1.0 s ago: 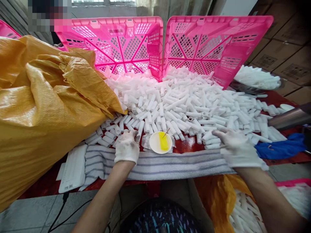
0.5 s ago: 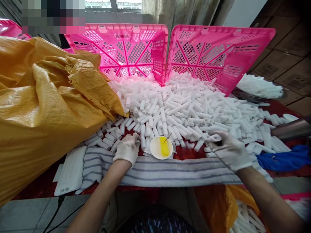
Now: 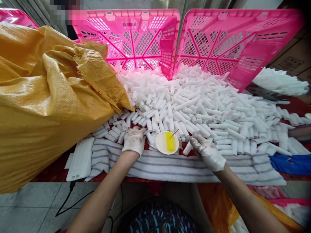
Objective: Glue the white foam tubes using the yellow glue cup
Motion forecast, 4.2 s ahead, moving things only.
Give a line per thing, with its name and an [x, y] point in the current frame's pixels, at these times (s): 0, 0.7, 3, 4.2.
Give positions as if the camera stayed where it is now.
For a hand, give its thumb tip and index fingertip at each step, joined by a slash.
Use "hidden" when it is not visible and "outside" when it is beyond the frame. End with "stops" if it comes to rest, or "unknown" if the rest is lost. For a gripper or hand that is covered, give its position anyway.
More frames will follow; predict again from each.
short white foam tube: [143, 132] [152, 140] hidden hidden
long white foam tube: [189, 148] [175, 143] hidden hidden
long white foam tube: hidden hidden [199, 141] [174, 145]
left hand: [143, 136]/[145, 130] [155, 140]/[153, 136] [150, 140]/[150, 134] [154, 143]/[153, 137]
right hand: [192, 139]/[188, 140] [179, 146]/[178, 140] [203, 142]/[202, 139] [179, 146]/[177, 139]

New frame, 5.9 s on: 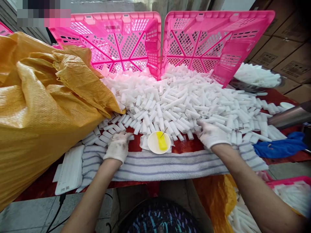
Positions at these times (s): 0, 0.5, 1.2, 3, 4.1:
short white foam tube: [129, 137] [141, 138] [137, 138] hidden hidden
long white foam tube: [199, 129] [171, 138] [167, 144] hidden hidden
short white foam tube: hidden hidden hidden [138, 132] [145, 140]
long white foam tube: hidden hidden hidden [195, 140] [167, 145]
left hand: [128, 140]/[132, 135] [143, 140]/[142, 133] [142, 140]/[140, 134] [139, 133]/[138, 128] [147, 142]/[146, 136]
right hand: [193, 130]/[194, 123] [175, 135]/[173, 133] [169, 146]/[167, 138] [192, 137]/[190, 133] [169, 146]/[168, 142]

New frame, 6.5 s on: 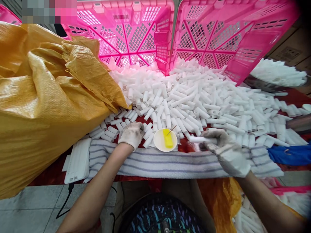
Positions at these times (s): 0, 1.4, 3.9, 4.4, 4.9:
short white foam tube: [142, 128] [156, 152] hidden hidden hidden
long white foam tube: [202, 140] [183, 146] hidden hidden hidden
short white foam tube: hidden hidden [128, 138] [124, 133] [137, 137]
left hand: [145, 131]/[143, 128] [162, 153]/[159, 144] [134, 137]/[129, 131] [126, 133]/[124, 128] [137, 139]/[136, 134]
right hand: [204, 140]/[205, 135] [186, 146]/[186, 141] [149, 139]/[147, 138] [132, 140]/[134, 142] [180, 137]/[179, 134]

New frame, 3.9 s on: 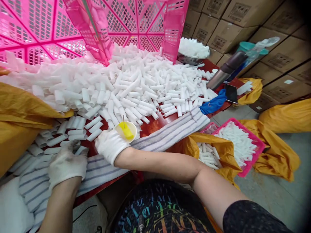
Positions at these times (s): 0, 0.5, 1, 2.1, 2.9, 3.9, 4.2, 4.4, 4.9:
short white foam tube: [81, 151] [71, 149] [93, 146] [99, 142] [134, 157] hidden hidden hidden hidden
long white foam tube: hidden hidden [132, 131] [132, 135] [142, 154] hidden hidden hidden hidden
short white foam tube: hidden hidden hidden hidden hidden hidden [95, 134] [102, 138] [107, 140]
long white foam tube: hidden hidden [166, 115] [166, 115] [166, 115] [147, 125] [142, 127] [138, 129] [134, 132]
left hand: [89, 147]/[80, 143] [72, 148]/[70, 143] [94, 148]/[91, 143] [107, 142]/[101, 137] [133, 142]/[140, 157] [98, 132]/[99, 126] [96, 136]/[96, 128] [100, 138]/[100, 133] [108, 142]/[107, 135]
right hand: [103, 142]/[103, 142] [84, 152]/[89, 152] [131, 126]/[134, 124] [134, 137]/[132, 133] [141, 146]/[145, 152] unknown

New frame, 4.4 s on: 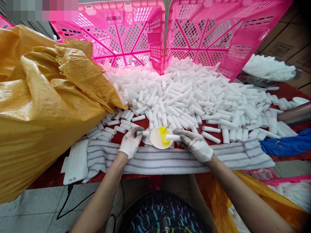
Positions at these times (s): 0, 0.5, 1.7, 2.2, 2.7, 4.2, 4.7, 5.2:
short white foam tube: [143, 133] [145, 136] [165, 163] hidden hidden hidden hidden hidden
long white foam tube: [174, 137] [169, 138] [174, 162] hidden hidden hidden hidden hidden
short white foam tube: hidden [135, 127] [135, 127] [137, 128] [141, 132] [152, 144] [171, 164] hidden
long white foam tube: [211, 137] [211, 137] [211, 137] [211, 137] [194, 136] [177, 142] [179, 163] hidden
left hand: [142, 133]/[143, 128] [145, 138]/[146, 132] [166, 148]/[168, 163] [137, 131]/[141, 126] [144, 133]/[142, 127] [156, 147]/[156, 139] [172, 149]/[172, 167] [119, 134]/[124, 127]
right hand: [180, 136]/[175, 132] [171, 139]/[169, 133] [174, 158]/[177, 162] unknown

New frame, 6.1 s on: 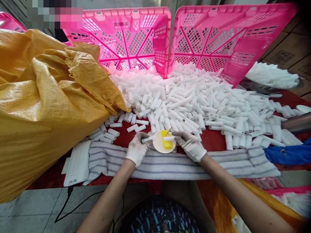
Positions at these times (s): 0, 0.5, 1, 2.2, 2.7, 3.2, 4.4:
long white foam tube: [171, 138] [171, 143] [177, 151] hidden hidden hidden hidden
short white foam tube: hidden hidden hidden hidden [131, 124] [149, 139] [152, 144]
long white foam tube: hidden hidden hidden hidden [211, 136] [169, 140] [175, 150]
left hand: [151, 140]/[148, 135] [151, 142]/[151, 134] [157, 144]/[154, 138] [140, 132]/[140, 126] [133, 129]/[133, 121] [153, 141]/[152, 134] [158, 146]/[153, 139]
right hand: [174, 136]/[172, 135] [174, 145]/[172, 139] [178, 152]/[176, 146] [221, 150]/[222, 149] [209, 138]/[210, 136] [174, 142]/[173, 139] [175, 149]/[176, 147]

